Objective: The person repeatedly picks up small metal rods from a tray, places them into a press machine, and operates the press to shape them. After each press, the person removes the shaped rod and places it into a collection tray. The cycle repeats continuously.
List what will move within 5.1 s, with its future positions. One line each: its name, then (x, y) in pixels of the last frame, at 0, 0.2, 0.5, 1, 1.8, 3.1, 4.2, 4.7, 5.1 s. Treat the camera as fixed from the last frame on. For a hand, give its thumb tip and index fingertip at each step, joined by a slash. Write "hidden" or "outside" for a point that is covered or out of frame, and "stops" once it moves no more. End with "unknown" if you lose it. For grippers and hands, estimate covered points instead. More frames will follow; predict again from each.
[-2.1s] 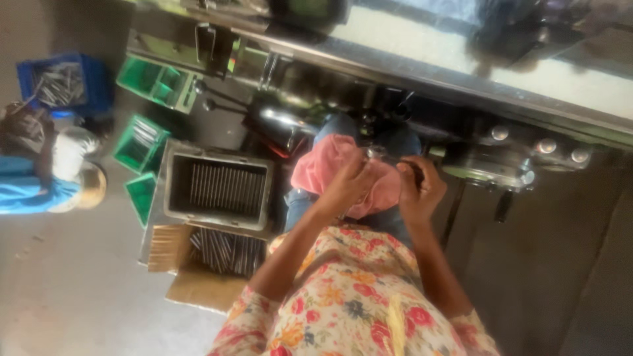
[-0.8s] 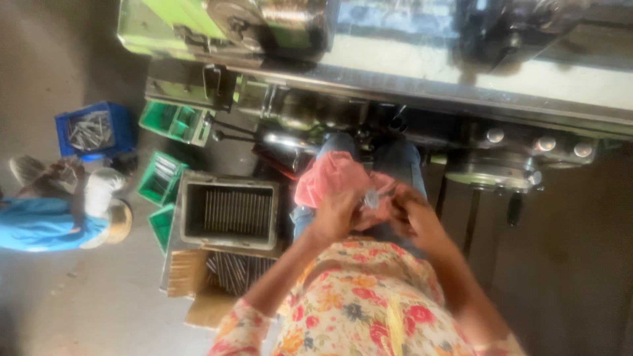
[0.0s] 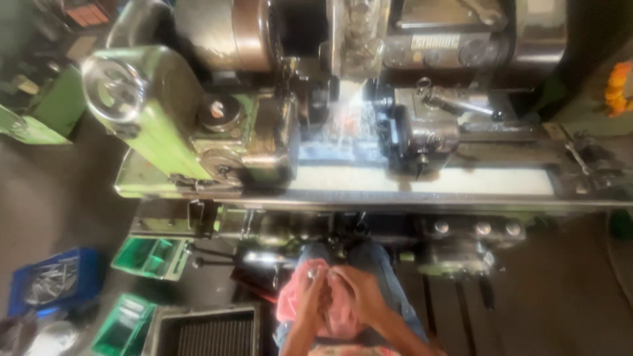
steel lever with black knob: (467, 108) (467, 108) (467, 108) (467, 108) (467, 108) (467, 108) (470, 117) (466, 127) (472, 122)
small metal wrench: (337, 272) (339, 267) (339, 269) (354, 275) (351, 278) (362, 271) hidden hidden hidden
thin steel rod: (318, 295) (325, 300) (321, 288) (325, 310) (319, 319) (330, 282) (358, 127) stops
thin steel rod: hidden hidden hidden hidden hidden (354, 105) (354, 105) (357, 134) (347, 119)
small metal clamp collar: (314, 274) (316, 270) (318, 266) (326, 273) (328, 283) (333, 258) (337, 118) (333, 118) (327, 129)
left hand: (319, 270)/(320, 280) (320, 265)/(320, 279) (329, 258)/(328, 268) (335, 272)/(329, 282) (328, 290)/(325, 294) (342, 273)/(338, 273) (348, 103)/(343, 102) (346, 111)/(346, 109) (348, 121)/(343, 116)
right hand: (337, 279)/(332, 267) (346, 277)/(340, 263) (345, 274)/(342, 266) (360, 284)/(350, 274) (358, 297)/(348, 284) (376, 265)/(385, 266) (495, 129)/(503, 127) (494, 146)/(501, 147) (499, 138)/(506, 137)

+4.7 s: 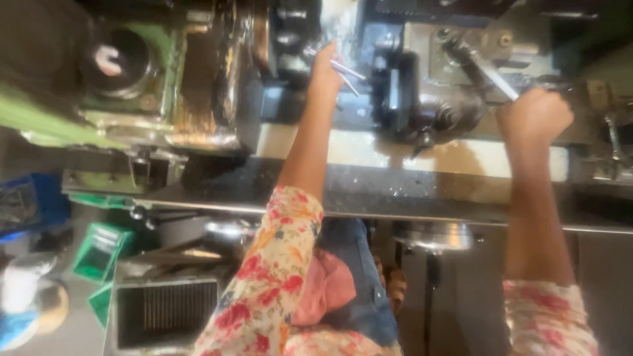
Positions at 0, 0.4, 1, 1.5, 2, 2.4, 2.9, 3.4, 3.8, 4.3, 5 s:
steel lever with black knob: (493, 76) (502, 68) (510, 66) (499, 74) (511, 70) stops
small metal wrench: hidden hidden hidden hidden hidden hidden (330, 263) (353, 291) (357, 281) (324, 265) (397, 273)
thin steel rod: (343, 68) (342, 64) (341, 43) (343, 42) (339, 39) (339, 39) hidden hidden hidden hidden hidden
thin steel rod: (344, 80) (333, 54) (338, 50) (337, 50) (308, 64) (238, 148) (295, 280) (296, 297) (286, 306) (316, 304) (198, 295)
small metal clamp collar: (312, 50) (303, 65) (312, 41) (312, 42) (299, 38) (299, 38) hidden hidden hidden hidden hidden
small metal clamp collar: (311, 43) (317, 47) hidden hidden (292, 59) (239, 138) (294, 277) (296, 296) (304, 312) (304, 269) (198, 288)
left hand: (333, 31)/(334, 27) (336, 47)/(329, 36) (343, 38)/(327, 28) (341, 37)/(317, 30) (323, 37)/(305, 42) (271, 130)/(261, 120) (320, 260)/(312, 268) (330, 272)/(320, 271) (331, 281)/(327, 273) (307, 239)/(318, 249) (203, 286)/(197, 272)
right hand: (519, 104)/(528, 106) (528, 92)/(538, 91) (540, 88)/(553, 88) (530, 103)/(540, 102) (391, 245)/(390, 242) (408, 183)/(415, 184) (335, 252)/(329, 258) (348, 258)/(341, 270) (350, 260)/(344, 270) (312, 263)/(318, 255) (398, 274)/(403, 272)

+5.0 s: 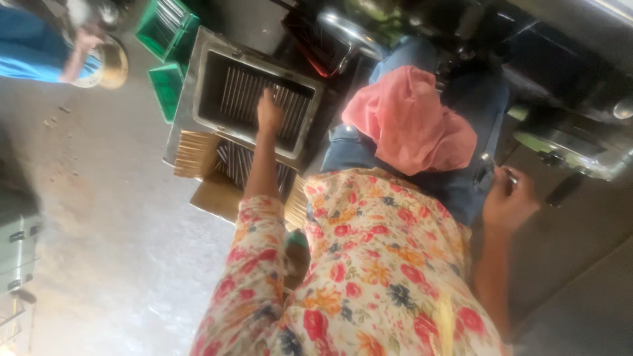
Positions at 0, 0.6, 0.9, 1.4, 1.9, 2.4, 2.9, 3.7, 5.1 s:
small metal wrench: (498, 169) (492, 168) (480, 166) (474, 161) (439, 124) (446, 126) (434, 146) (431, 125) (468, 125)
thin steel rod: hidden hidden hidden hidden (318, 104) (391, 141) (424, 145) (382, 146) (402, 138)
small metal clamp collar: (274, 94) hidden hidden hidden hidden (426, 105) (443, 142) (402, 110) (437, 108)
left hand: (277, 96)/(275, 78) (244, 153)/(226, 148) (288, 163)/(265, 153) (266, 159)/(269, 150) (324, 97)/(325, 85) (421, 102)/(422, 107) (443, 156)/(454, 134) (417, 118)/(411, 116) (450, 118)/(438, 126)
right hand: (499, 170)/(504, 171) (492, 169)/(498, 169) (477, 166)/(486, 166) (472, 161)/(480, 161) (436, 123)/(445, 119) (439, 124)/(448, 113) (442, 134)/(439, 150) (435, 132)/(438, 117) (468, 136)/(469, 117)

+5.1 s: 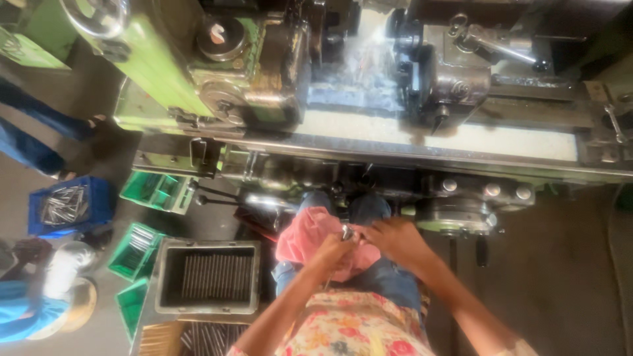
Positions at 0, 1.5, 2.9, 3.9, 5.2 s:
steel lever with black knob: (509, 53) (509, 53) (499, 62) (503, 59) (505, 59)
small metal wrench: (364, 234) (388, 258) hidden hidden hidden
thin steel rod: hidden hidden (369, 52) (366, 71) (369, 62)
thin steel rod: (334, 263) (334, 263) (387, 52) (369, 49) (370, 42)
small metal clamp collar: hidden hidden (341, 52) (338, 73) (345, 71)
small metal clamp collar: (347, 232) (341, 230) (364, 45) (351, 42) (348, 40)
left hand: (358, 235)/(355, 244) (350, 243)/(349, 250) (378, 57)/(369, 36) (353, 45)/(353, 45) (372, 56)/(358, 47)
right hand: (370, 241)/(361, 229) (385, 259)/(393, 254) (519, 88)/(534, 90) (519, 78)/(538, 76) (532, 84)/(552, 89)

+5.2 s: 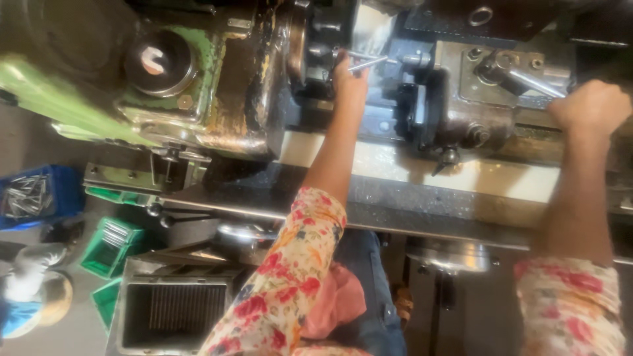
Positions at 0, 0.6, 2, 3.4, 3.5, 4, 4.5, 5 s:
steel lever with black knob: (534, 83) (526, 95) (545, 96) stops
small metal wrench: hidden hidden hidden (344, 266) (349, 274) (331, 276) (355, 275) (401, 283)
thin steel rod: (366, 64) (365, 63) (350, 89) (306, 265) (313, 280) (295, 266) (275, 289) (207, 301)
small metal clamp collar: (336, 75) (337, 74) (325, 74) (306, 263) (314, 279) (297, 264) (275, 284) (204, 292)
left hand: (370, 58)/(354, 44) (368, 56)/(353, 43) (335, 51)/(335, 43) (330, 258)/(317, 259) (331, 267)/(315, 267) (307, 253)/(310, 251) (287, 282)/(285, 284) (215, 301)/(203, 281)
right hand: (556, 105)/(579, 114) (546, 122)/(555, 118) (581, 257)/(591, 262) (345, 252)/(338, 259) (345, 257)/(338, 262) (314, 271)/(324, 273) (359, 278)/(361, 273) (401, 287)/(407, 283)

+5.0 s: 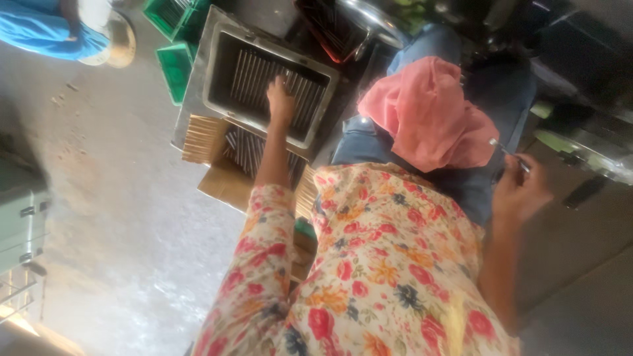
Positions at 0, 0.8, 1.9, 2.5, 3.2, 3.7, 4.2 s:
small metal wrench: (509, 154) (500, 140) (486, 107) (471, 104) (472, 104) (483, 82) (474, 109)
thin steel rod: hidden hidden (430, 105) (416, 123) (444, 72) (423, 98) (405, 107)
small metal clamp collar: (280, 81) hidden (461, 85) (445, 88) (459, 65) (457, 58) (443, 80)
left hand: (289, 95)/(282, 69) (289, 167)/(271, 151) (428, 103)/(445, 77) (444, 87)/(447, 88) (456, 82)/(465, 62) (465, 70)/(462, 67) (444, 92)/(441, 88)
right hand: (508, 158)/(515, 157) (500, 147)/(508, 148) (485, 105)/(488, 104) (469, 109)/(474, 100) (479, 93)/(468, 96) (490, 85)/(496, 72) (466, 114)/(475, 92)

